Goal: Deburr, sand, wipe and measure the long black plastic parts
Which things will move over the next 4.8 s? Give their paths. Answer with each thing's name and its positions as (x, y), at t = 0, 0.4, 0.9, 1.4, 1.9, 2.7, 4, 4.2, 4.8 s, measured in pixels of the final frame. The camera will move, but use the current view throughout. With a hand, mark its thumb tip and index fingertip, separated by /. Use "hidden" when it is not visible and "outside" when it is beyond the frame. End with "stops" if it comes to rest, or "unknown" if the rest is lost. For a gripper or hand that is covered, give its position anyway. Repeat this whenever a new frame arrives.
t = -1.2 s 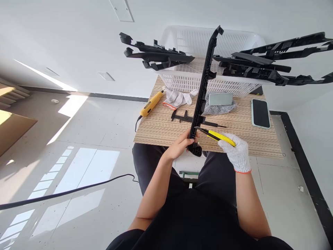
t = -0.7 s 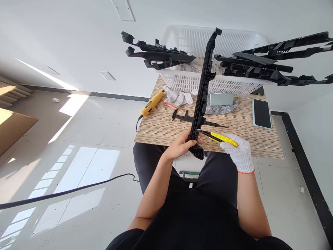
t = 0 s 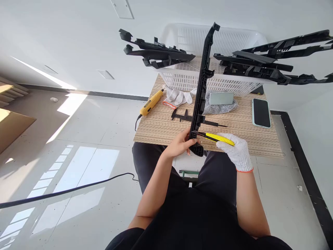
long black plastic part: (201, 90) (201, 90) (200, 90) (200, 90) (201, 90) hidden (201, 105) (199, 109) (196, 105)
yellow and black utility knife: (216, 138) (216, 139) (218, 134) (218, 136) (215, 138) (223, 131) (221, 132) (220, 133) (219, 133)

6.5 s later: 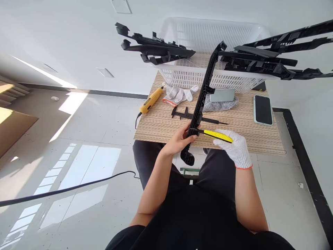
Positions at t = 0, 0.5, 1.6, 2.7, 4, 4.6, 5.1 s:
long black plastic part: (201, 101) (202, 102) (202, 102) (202, 103) (214, 113) stops
yellow and black utility knife: (214, 135) (218, 132) (216, 135) (219, 133) (211, 127) stops
left hand: (199, 136)/(200, 123) (199, 136)/(200, 124) (198, 136)/(200, 124) (197, 133)/(198, 126) (153, 107)/(145, 98) (148, 111)/(145, 103) (151, 106)/(148, 104)
right hand: (213, 141)/(215, 131) (215, 139)/(217, 130) (215, 140)/(217, 131) (218, 137)/(219, 128) (211, 135)/(210, 127) stops

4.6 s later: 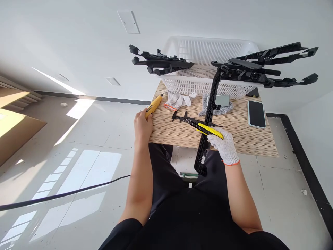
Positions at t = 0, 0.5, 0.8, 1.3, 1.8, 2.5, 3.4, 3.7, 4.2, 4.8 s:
long black plastic part: (209, 117) (209, 117) (209, 116) (204, 120) (192, 116) (198, 119) stops
yellow and black utility knife: (207, 129) (206, 129) (206, 129) (209, 128) (224, 128) (223, 129) (222, 129) (225, 126) (221, 129) (218, 129)
left hand: (150, 115)/(148, 108) (154, 111)/(151, 109) (159, 110)/(151, 105) (211, 133)/(208, 132) (198, 124)/(197, 127) (196, 122)/(199, 129) (204, 131)/(203, 133) (204, 132)/(203, 132) (203, 131)/(199, 132) (203, 132)/(200, 131)
right hand: (207, 135)/(207, 129) (207, 136)/(206, 130) (207, 135)/(207, 129) (211, 134)/(210, 127) (224, 135)/(224, 129) (224, 135)/(224, 128) (222, 135)/(224, 127) (223, 132)/(225, 126) (216, 135)/(219, 131) (213, 137)/(216, 133)

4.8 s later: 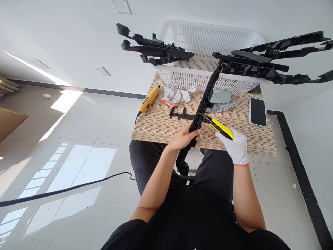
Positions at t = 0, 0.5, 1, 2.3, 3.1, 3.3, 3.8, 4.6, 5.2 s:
long black plastic part: (199, 117) (199, 117) (199, 117) (193, 119) (195, 122) stops
yellow and black utility knife: (219, 127) (219, 128) (215, 132) (218, 132) (213, 134) (214, 134) (214, 132) (218, 128) (216, 130)
left hand: (204, 131)/(200, 130) (204, 131)/(201, 129) (203, 130)/(200, 129) (196, 129)/(197, 122) (196, 135)/(201, 120) stops

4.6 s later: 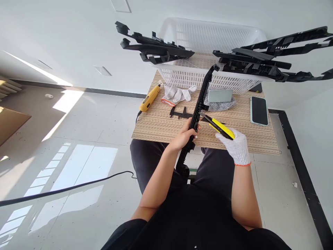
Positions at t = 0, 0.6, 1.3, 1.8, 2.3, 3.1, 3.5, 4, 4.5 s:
long black plastic part: (195, 122) (194, 122) (195, 122) (191, 143) (189, 145) stops
yellow and black utility knife: (219, 127) (217, 129) (219, 127) (226, 126) (223, 129) (216, 137) (214, 135) (218, 131) (219, 132)
left hand: (197, 134)/(201, 118) (197, 134)/(201, 118) (197, 129)/(201, 123) (192, 119)/(198, 129) (199, 131)/(203, 124) (189, 119)/(195, 123) stops
right hand: (214, 136)/(217, 131) (214, 136)/(217, 131) (216, 135)/(218, 131) (221, 134)/(223, 130) (219, 136)/(222, 132) (212, 142)/(214, 135) stops

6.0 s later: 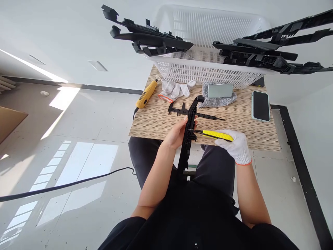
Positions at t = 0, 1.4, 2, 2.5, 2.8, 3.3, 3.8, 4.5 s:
yellow and black utility knife: (214, 135) (212, 136) (217, 133) (218, 133) (212, 136) (211, 134) (214, 129) (220, 127)
left hand: (189, 116)/(194, 117) (189, 116)/(194, 117) (189, 116)/(195, 117) (189, 116)/(193, 116) (189, 116)/(194, 117) (189, 116)/(193, 117) (191, 122)/(194, 118) (182, 109)/(190, 125)

